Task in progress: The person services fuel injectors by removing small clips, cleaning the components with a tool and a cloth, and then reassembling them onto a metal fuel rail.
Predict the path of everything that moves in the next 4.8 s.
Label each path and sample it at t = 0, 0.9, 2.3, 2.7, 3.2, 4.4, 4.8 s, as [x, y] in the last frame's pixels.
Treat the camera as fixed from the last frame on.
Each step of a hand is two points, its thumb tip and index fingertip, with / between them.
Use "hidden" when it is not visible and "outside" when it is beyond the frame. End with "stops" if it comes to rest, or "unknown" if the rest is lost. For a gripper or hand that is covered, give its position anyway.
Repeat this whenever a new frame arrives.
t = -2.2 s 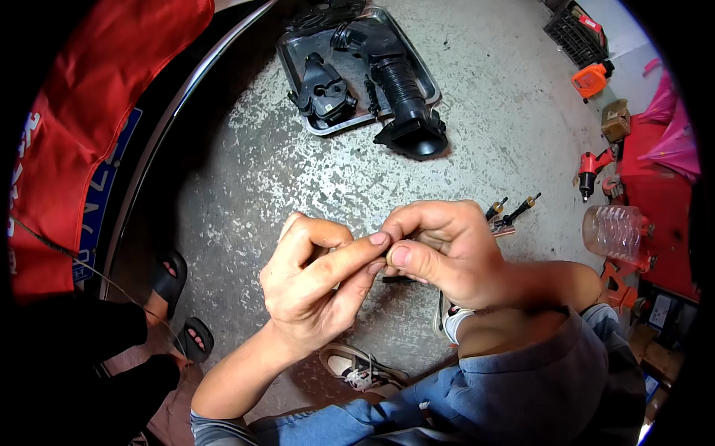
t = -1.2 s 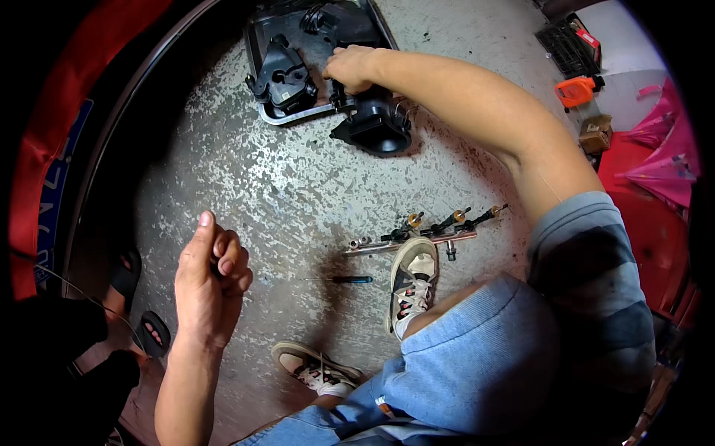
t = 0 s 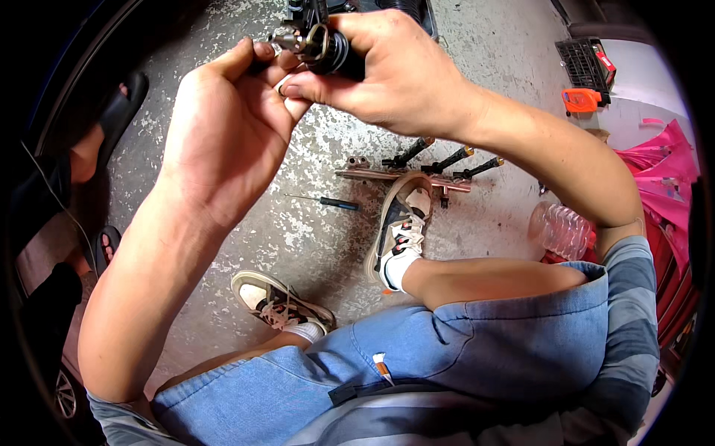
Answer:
black fuel injector with dull collar: [341, 56] [383, 30] [358, 22] outside outside outside outside
small injector seal ring: [281, 88] [320, 87] [289, 86] [283, 94] [279, 98] hidden hidden
left hand: [247, 42]/[264, 53] [287, 114]/[314, 79] [267, 118]/[270, 58] [273, 126]/[266, 75] [274, 116]/[280, 78] [293, 128]/[282, 68] [285, 120]/[273, 57]
right hand: [290, 88]/[308, 68] [331, 66]/[316, 99] [330, 165]/[358, 119] [323, 167]/[352, 126] [318, 169]/[358, 135] [318, 171]/[330, 119] [313, 166]/[334, 124]

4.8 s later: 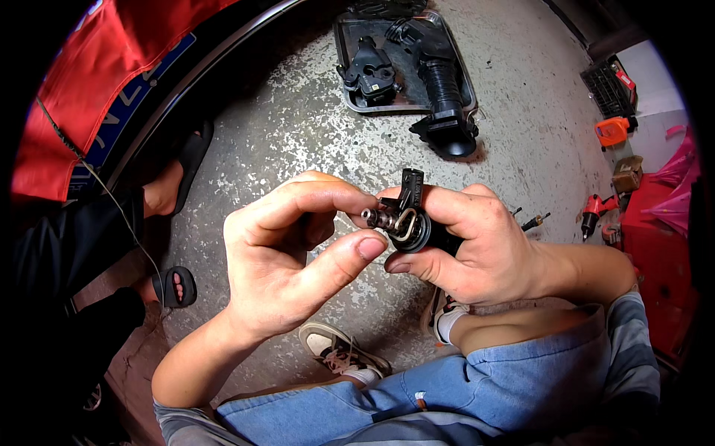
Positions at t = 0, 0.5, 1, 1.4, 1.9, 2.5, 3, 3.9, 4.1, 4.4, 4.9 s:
black fuel injector with dull collar: [425, 232] [440, 224] [435, 217] [432, 217] [428, 229] [423, 242] [436, 212] [436, 249] [439, 247] [440, 244] [440, 240]
left hand: [377, 245]/[366, 202] [367, 231]/[361, 199] [368, 214]/[367, 200] [370, 219]/[371, 198] [384, 244]/[379, 215] [387, 247]/[375, 236] [400, 200]/[396, 196] [383, 238]/[395, 235] [386, 237]/[397, 233] [386, 234]/[397, 231] [385, 236]/[393, 227]
right hand: [390, 265]/[402, 237] [408, 251]/[428, 229] [406, 246]/[435, 229] [405, 246]/[432, 226] [405, 248]/[422, 228] [406, 257]/[417, 235] [417, 229]/[431, 213] [419, 277]/[403, 256] [421, 275]/[417, 256] [429, 264]/[423, 244] [432, 258]/[418, 234]

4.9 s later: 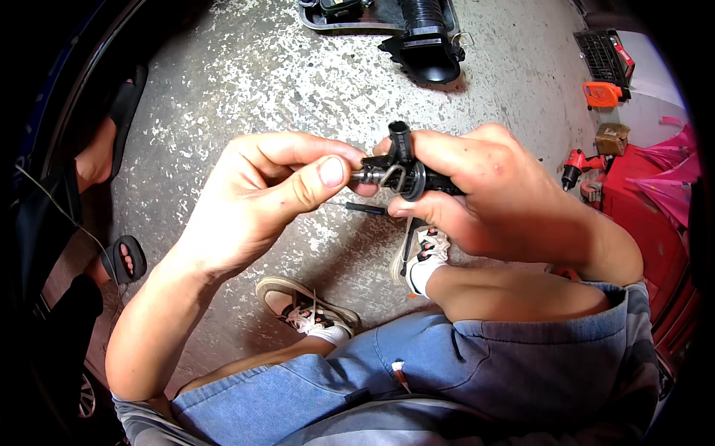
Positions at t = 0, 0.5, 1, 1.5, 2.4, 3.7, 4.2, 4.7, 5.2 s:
black fuel injector with dull collar: [430, 182] [439, 148] [406, 174] [334, 210] [340, 207] hidden [315, 183] stops
black fuel injector with yellow collar: [446, 154] [446, 154] [446, 154] [446, 154] [446, 154] [457, 171] [459, 178] [456, 181] [459, 185]
metal fuel rail with attached injectors: [406, 185] [406, 185] [406, 185] [406, 185] [406, 185] [403, 159] [394, 170] stops
left hand: [348, 174]/[360, 161] [377, 148]/[381, 118] [361, 97]/[372, 107] [316, 142]/[325, 149] [340, 154]/[344, 161] [376, 176]/[366, 153] [404, 193]/[399, 181] [407, 192]/[398, 187] [409, 185]/[401, 182]
right hand: [415, 205]/[395, 171] [416, 174]/[412, 145] [408, 160]/[400, 136] [472, 154]/[474, 150] [446, 126]/[465, 112] [416, 169]/[434, 179] [439, 188]/[449, 194] [437, 191]/[450, 196] [448, 192]/[453, 193]

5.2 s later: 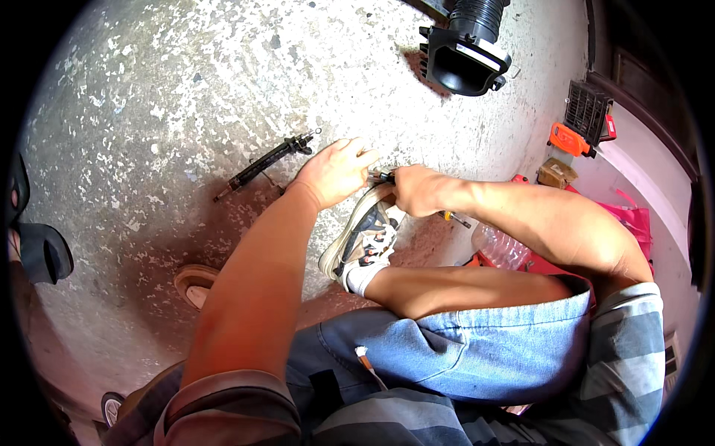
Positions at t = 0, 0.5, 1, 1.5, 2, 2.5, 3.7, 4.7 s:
black fuel injector with yellow collar: [422, 198] [398, 181] [425, 187] [422, 189] [421, 196] [428, 194] [485, 236] [420, 264]
metal fuel rail with attached injectors: [374, 180] [377, 176] [376, 176] [374, 176] [374, 177] [385, 177] [423, 199] [423, 199]
left hand: [366, 180]/[358, 174] [364, 174]/[359, 171] [364, 183]/[356, 172] [365, 179]/[357, 170] [367, 173]/[360, 169] [371, 170]/[377, 158] [390, 150]/[395, 146] [386, 223]/[394, 217]
right hand: [406, 199]/[409, 199] [408, 205]/[418, 204] [404, 192]/[415, 191] [410, 189]/[417, 195] [409, 197]/[410, 191] [414, 194]/[411, 190] [462, 212]/[440, 196] [405, 257]/[398, 244]

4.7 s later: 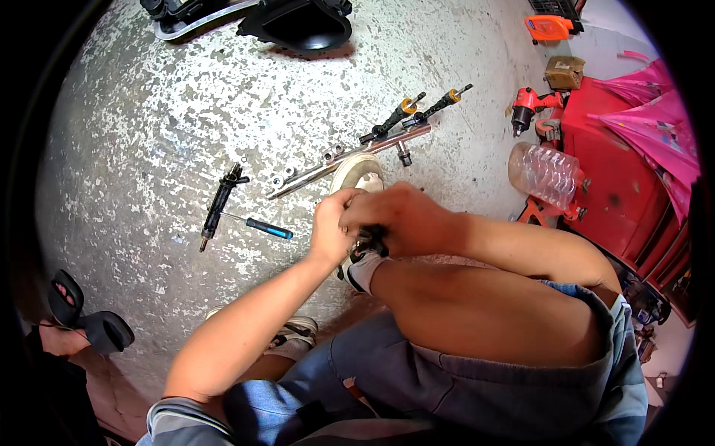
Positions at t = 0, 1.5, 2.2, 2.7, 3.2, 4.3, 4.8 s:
black fuel injector with yellow collar: [372, 237] [385, 167] [351, 228] [336, 241] [334, 234] [353, 151] [311, 189]
small dark O-ring: hidden [301, 165] [270, 211] [252, 210] [266, 208] hidden hidden
left hand: [363, 208]/[371, 198] [281, 178]/[313, 150] [273, 241]/[252, 174] [237, 244]/[246, 189] [267, 239]/[260, 211] [278, 106]/[279, 113] [269, 134]/[273, 134]
right hand: [379, 235]/[353, 226] [343, 213]/[365, 168] [288, 309]/[346, 248] [275, 334]/[317, 291] [273, 289]/[334, 264] [415, 96]/[430, 85] [355, 63]/[357, 75]

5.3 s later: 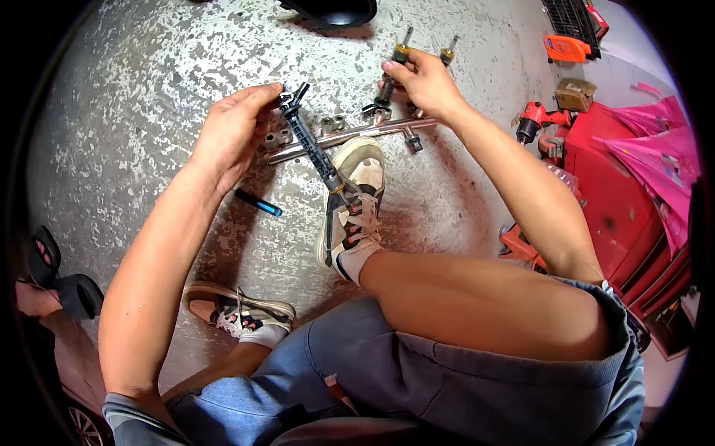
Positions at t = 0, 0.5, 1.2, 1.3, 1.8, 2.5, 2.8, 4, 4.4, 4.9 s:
black fuel injector with yellow collar: [314, 152] [261, 151] [350, 179] [348, 165] [365, 52] [281, 137] [272, 137] [255, 140] [251, 136] [267, 137]
metal fuel rail with attached injectors: [350, 135] [358, 127] [362, 163] [328, 149] [317, 55] hidden outside [355, 11] outside outside
left hand: [280, 86]/[282, 93] [286, 70]/[290, 77] [377, 70]/[407, 103] [370, 56]/[415, 87] [338, 15]/[365, 18] [281, 34]/[306, 42] [284, 51]/[304, 62] [264, 43]/[283, 46] [259, 34]/[278, 42] [265, 44]/[286, 49]
right hand: [383, 66]/[388, 71] [527, 172]/[535, 155] unknown

